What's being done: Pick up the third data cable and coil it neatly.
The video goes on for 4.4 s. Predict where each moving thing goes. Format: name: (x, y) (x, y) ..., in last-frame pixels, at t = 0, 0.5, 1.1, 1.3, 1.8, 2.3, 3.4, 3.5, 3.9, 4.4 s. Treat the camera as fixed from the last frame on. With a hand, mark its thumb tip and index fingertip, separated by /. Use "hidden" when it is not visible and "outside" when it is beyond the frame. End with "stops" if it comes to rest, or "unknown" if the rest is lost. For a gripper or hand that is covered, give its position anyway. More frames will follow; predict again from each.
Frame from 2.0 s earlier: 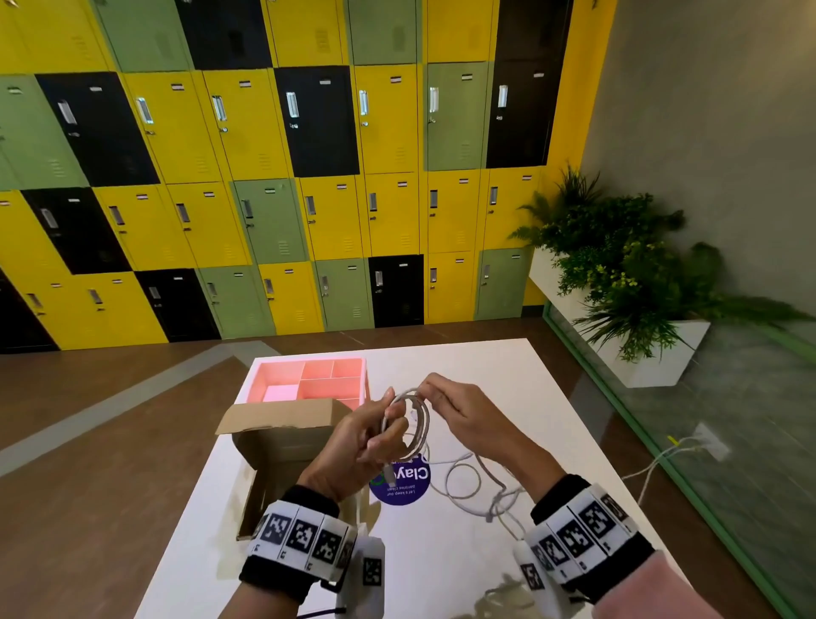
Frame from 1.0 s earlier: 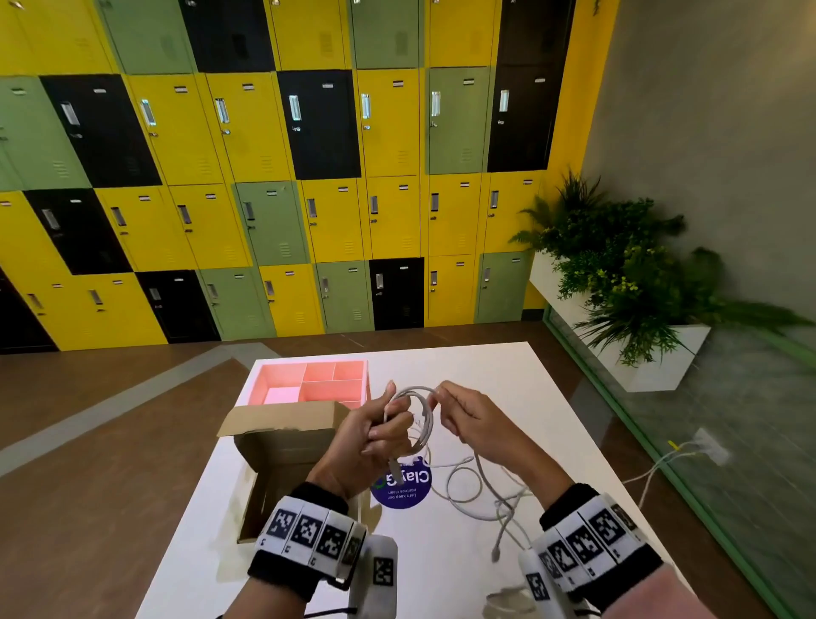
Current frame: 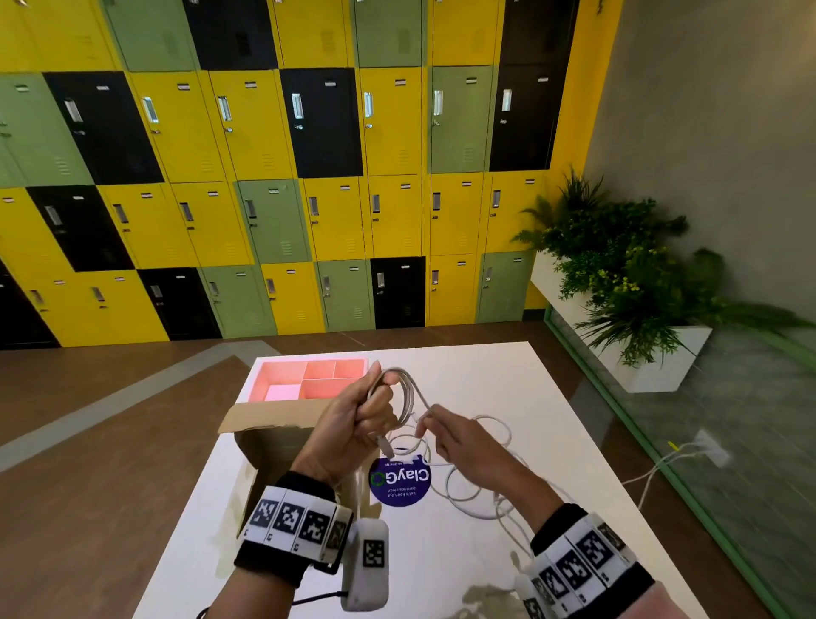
white data cable: (399, 401) (394, 428) (416, 443) (421, 438) (426, 453) (418, 428) (405, 414) (411, 421) (436, 433) (424, 422)
left hand: (380, 360)/(402, 377) (394, 377)/(417, 381) (416, 406)/(430, 449) (409, 396)/(424, 445) (421, 420)/(423, 442) (399, 396)/(420, 425) (377, 386)/(387, 426) (388, 391)/(399, 421) (418, 394)/(409, 435) (405, 391)/(423, 413)
right hand: (426, 416)/(418, 435) (405, 472)/(408, 460) (413, 419)/(425, 418) (416, 413)/(426, 402) (418, 413)/(420, 432) (429, 409)/(436, 421) (447, 425)/(446, 443) (456, 403)/(453, 421) (456, 382)/(444, 382) (414, 423)/(403, 404)

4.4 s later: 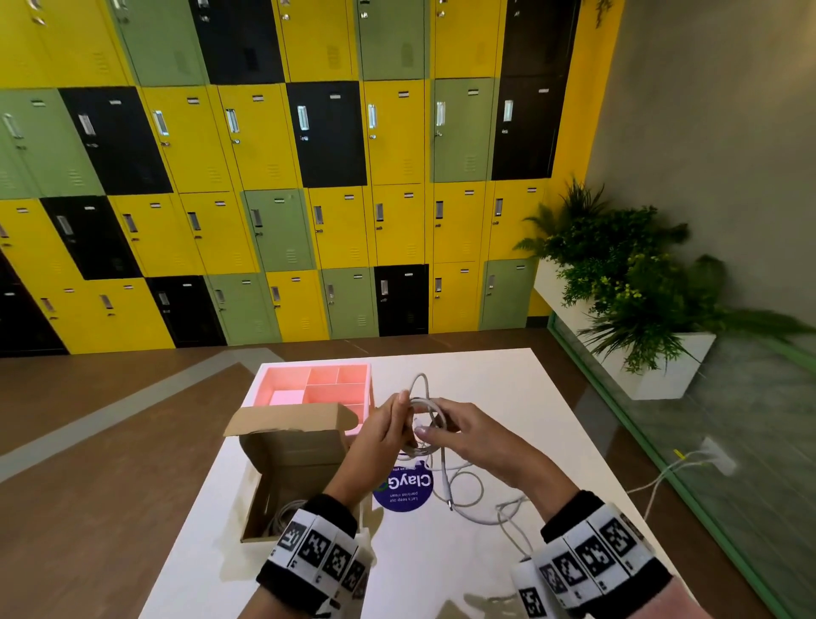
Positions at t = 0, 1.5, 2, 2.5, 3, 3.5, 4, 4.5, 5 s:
white data cable: (425, 425) (424, 435) (426, 439) (427, 434) (425, 428) (424, 429) (419, 424) (425, 430) (405, 416)
left hand: (407, 394)/(424, 416) (420, 423)/(420, 430) (427, 429)/(426, 430) (423, 417)/(427, 426) (420, 411)/(423, 420) (422, 414)/(424, 422) (417, 408)/(419, 415) (417, 426)/(434, 398) (399, 416)/(410, 380)
right hand: (415, 425)/(404, 407) (466, 370)/(449, 375) (467, 369)/(450, 372) (461, 390)/(458, 393) (445, 414)/(434, 403) (439, 389)/(420, 434) (419, 421)/(406, 424) (416, 448)/(412, 448) (416, 435)/(403, 419)

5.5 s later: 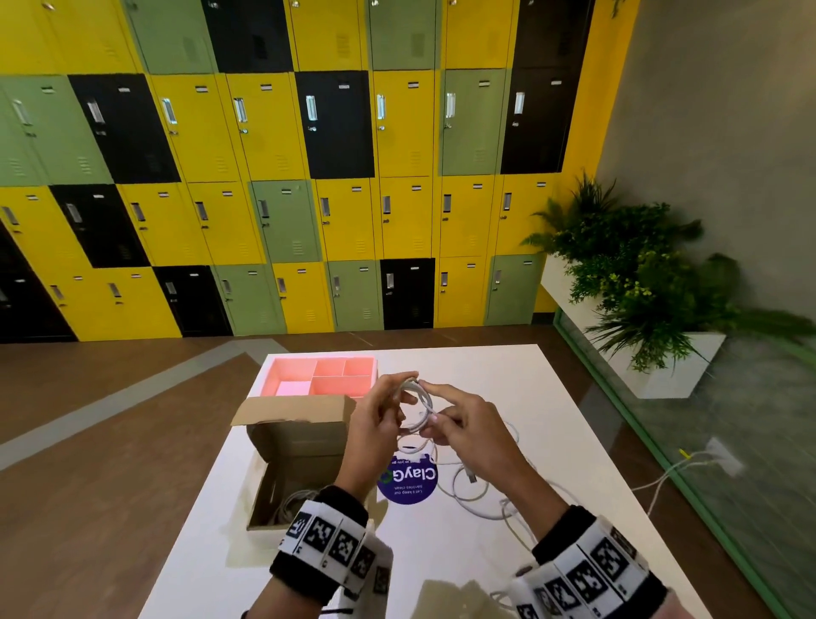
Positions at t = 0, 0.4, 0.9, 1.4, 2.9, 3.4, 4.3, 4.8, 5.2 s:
white data cable: (413, 407) (415, 420) (413, 407) (416, 401) (429, 407) (434, 419) (419, 407) (416, 411) (398, 444)
left hand: (395, 398)/(415, 374) (400, 385)/(413, 417) (402, 373)/(411, 401) (399, 373)/(412, 397) (418, 402)/(415, 397) (433, 412)/(433, 400) (408, 397)/(415, 391) (403, 407)/(406, 396) (383, 442)/(389, 431)
right hand: (430, 413)/(418, 377) (438, 419)/(418, 384) (438, 411)/(439, 409) (441, 406)/(437, 401) (442, 410)/(449, 401) (439, 419)/(444, 415) (427, 395)/(430, 378) (424, 407)/(423, 387) (410, 441)/(407, 423)

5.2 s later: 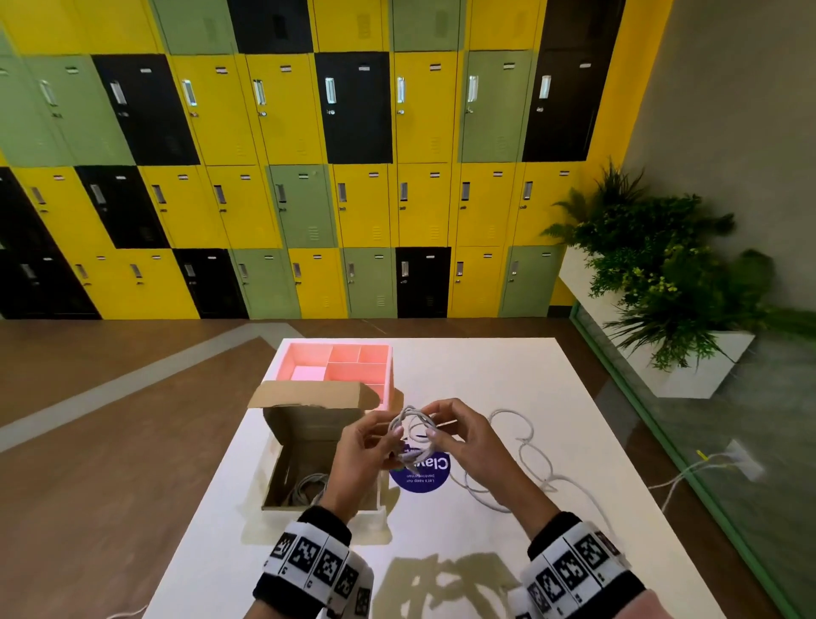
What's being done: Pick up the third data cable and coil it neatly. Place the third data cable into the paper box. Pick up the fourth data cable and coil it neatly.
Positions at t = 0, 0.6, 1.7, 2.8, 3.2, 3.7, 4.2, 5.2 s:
white data cable: (413, 434) (347, 459) (317, 467) (325, 473) stops
white data cable: (474, 482) (474, 482) (474, 482) (474, 482) (445, 442) (499, 409) (518, 436) (439, 455)
left hand: (398, 431)/(404, 420) (335, 458)/(335, 455) (298, 478)/(301, 459) (413, 452)/(404, 422) (421, 439)/(416, 429) (433, 380)/(436, 394) (456, 390)/(461, 415) (423, 385)/(445, 385)
right hand: (425, 431)/(423, 413) (368, 458)/(365, 448) (332, 464)/(336, 464) (448, 430)/(453, 421) (443, 425)/(445, 424) (486, 379)/(480, 389) (486, 385)/(480, 397) (437, 454)/(443, 467)

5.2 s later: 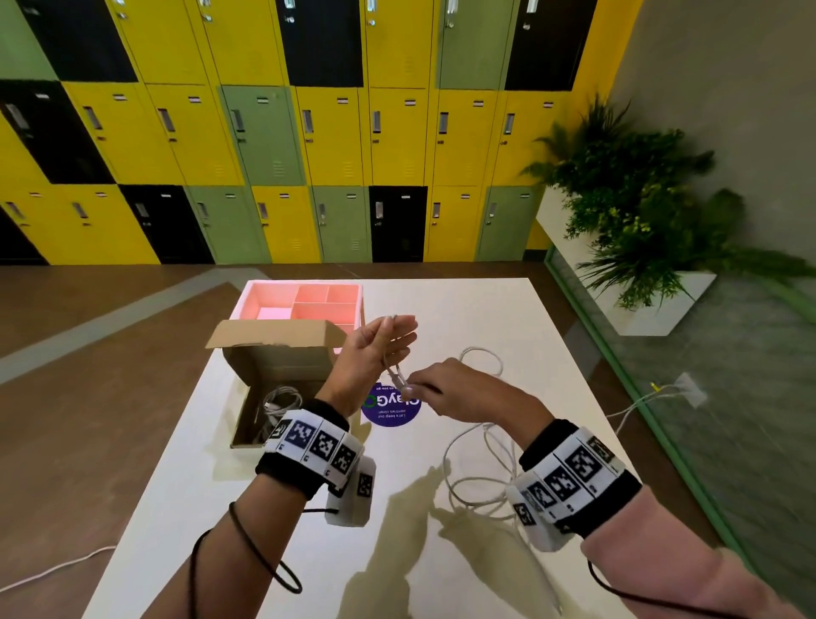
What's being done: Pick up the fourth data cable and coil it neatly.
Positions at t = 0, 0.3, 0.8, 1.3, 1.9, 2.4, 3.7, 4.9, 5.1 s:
white data cable: (408, 389) (413, 380) (429, 364) (424, 357) (400, 345) (383, 343) (418, 359) (402, 336) (398, 342)
left hand: (391, 320)/(414, 320) (407, 338)/(423, 360) (399, 315)/(405, 363) (403, 337)/(417, 355) (391, 324)/(401, 336) (383, 313)/(411, 311) (408, 337)/(413, 355) (377, 316)/(407, 318) (381, 316)/(410, 312)
right hand: (405, 388)/(412, 400) (407, 361)/(420, 372) (417, 338)/(431, 362) (421, 332)/(431, 351) (429, 332)/(425, 351) (406, 406)/(399, 403) (421, 326)/(430, 349) (424, 357)/(427, 376) (416, 392)/(419, 388)

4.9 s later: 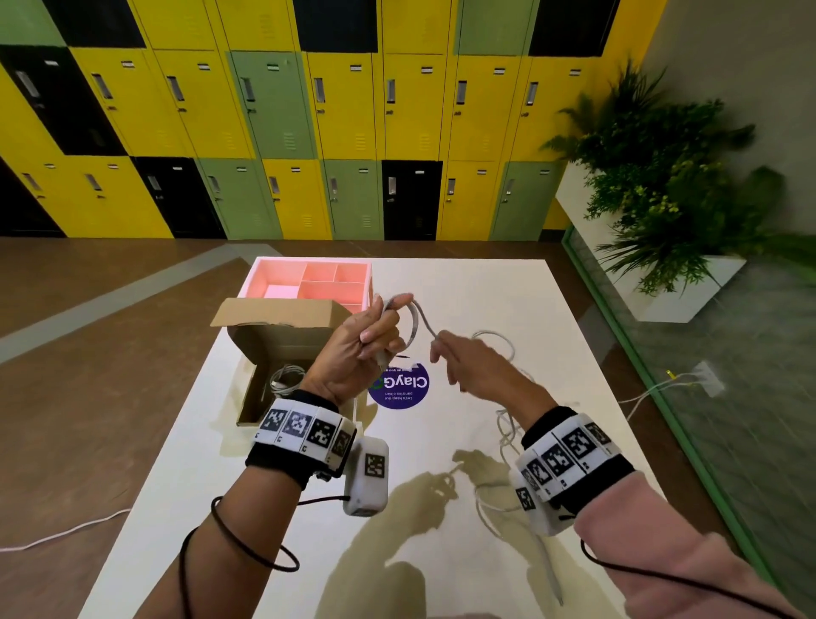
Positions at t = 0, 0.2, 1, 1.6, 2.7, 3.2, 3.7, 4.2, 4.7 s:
white data cable: (405, 327) (400, 333) (409, 354) (420, 346) (405, 338) (384, 325) (387, 337) (408, 363) (423, 368)
left hand: (384, 298)/(415, 301) (388, 299)/(419, 295) (412, 335)/(413, 352) (403, 316)/(406, 340) (383, 312)/(387, 332) (372, 290)/(405, 287) (396, 315)/(407, 320) (411, 350)/(426, 373) (417, 335)/(410, 363)
right hand: (432, 342)/(435, 362) (423, 378)/(426, 373) (431, 343)/(453, 345) (434, 302)/(443, 326) (419, 321)/(415, 345) (415, 362)/(412, 376) (400, 360)/(400, 359) (421, 342)/(426, 346) (428, 329)/(435, 334)

